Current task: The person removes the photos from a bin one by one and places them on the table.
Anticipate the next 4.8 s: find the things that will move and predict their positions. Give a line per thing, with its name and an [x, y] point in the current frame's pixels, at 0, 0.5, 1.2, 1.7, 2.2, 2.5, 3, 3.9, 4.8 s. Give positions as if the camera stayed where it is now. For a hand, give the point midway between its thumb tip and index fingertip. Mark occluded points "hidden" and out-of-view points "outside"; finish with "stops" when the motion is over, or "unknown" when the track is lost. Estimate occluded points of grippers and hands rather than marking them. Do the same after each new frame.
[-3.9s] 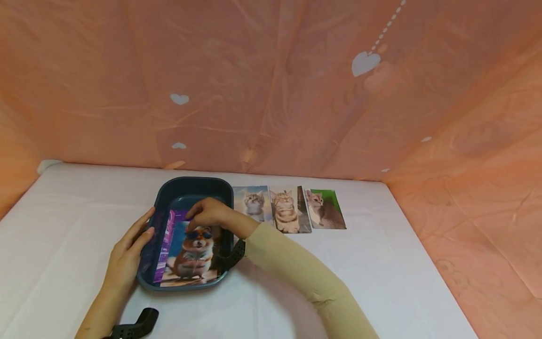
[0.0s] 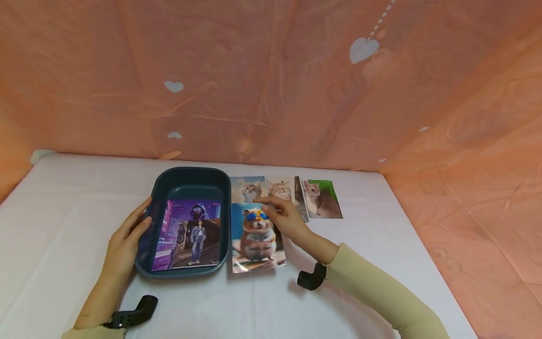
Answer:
photo of hamster in sunglasses: [257, 237] [260, 249] [257, 259] [258, 260] stops
right hand: [254, 204] [256, 216] [255, 226] [258, 229] [263, 225] [254, 219] [235, 206] [193, 198] [181, 216]

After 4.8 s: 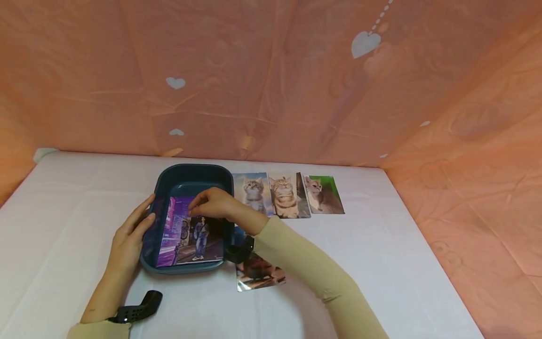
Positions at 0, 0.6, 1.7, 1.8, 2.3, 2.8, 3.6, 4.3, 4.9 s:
photo of person in denim: [200, 240] [200, 240] [191, 244] [191, 244] [190, 239] [193, 231] [233, 239] [268, 243] [294, 243]
right hand: [184, 213] [185, 217] [183, 224] [182, 223] [179, 213] [185, 203] [228, 214] [264, 222] [290, 223]

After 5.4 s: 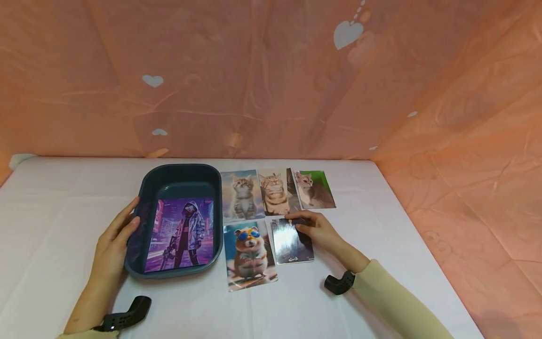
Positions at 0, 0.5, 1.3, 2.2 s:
right hand: [288, 222] [290, 218] [292, 205] [243, 189]

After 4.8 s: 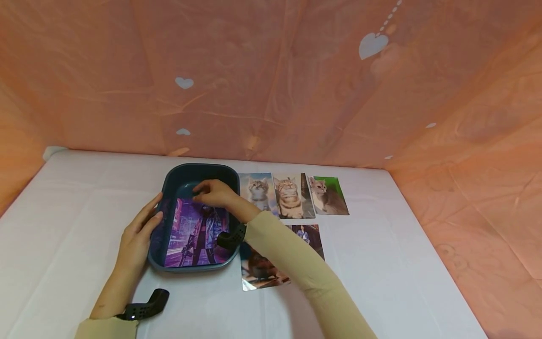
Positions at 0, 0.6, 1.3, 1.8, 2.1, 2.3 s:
purple cyberpunk photo: [199, 232] [199, 233] [199, 232] [200, 230] [200, 222] [203, 218]
right hand: [189, 195] [190, 198] [185, 199] [191, 195] [192, 185] [195, 179]

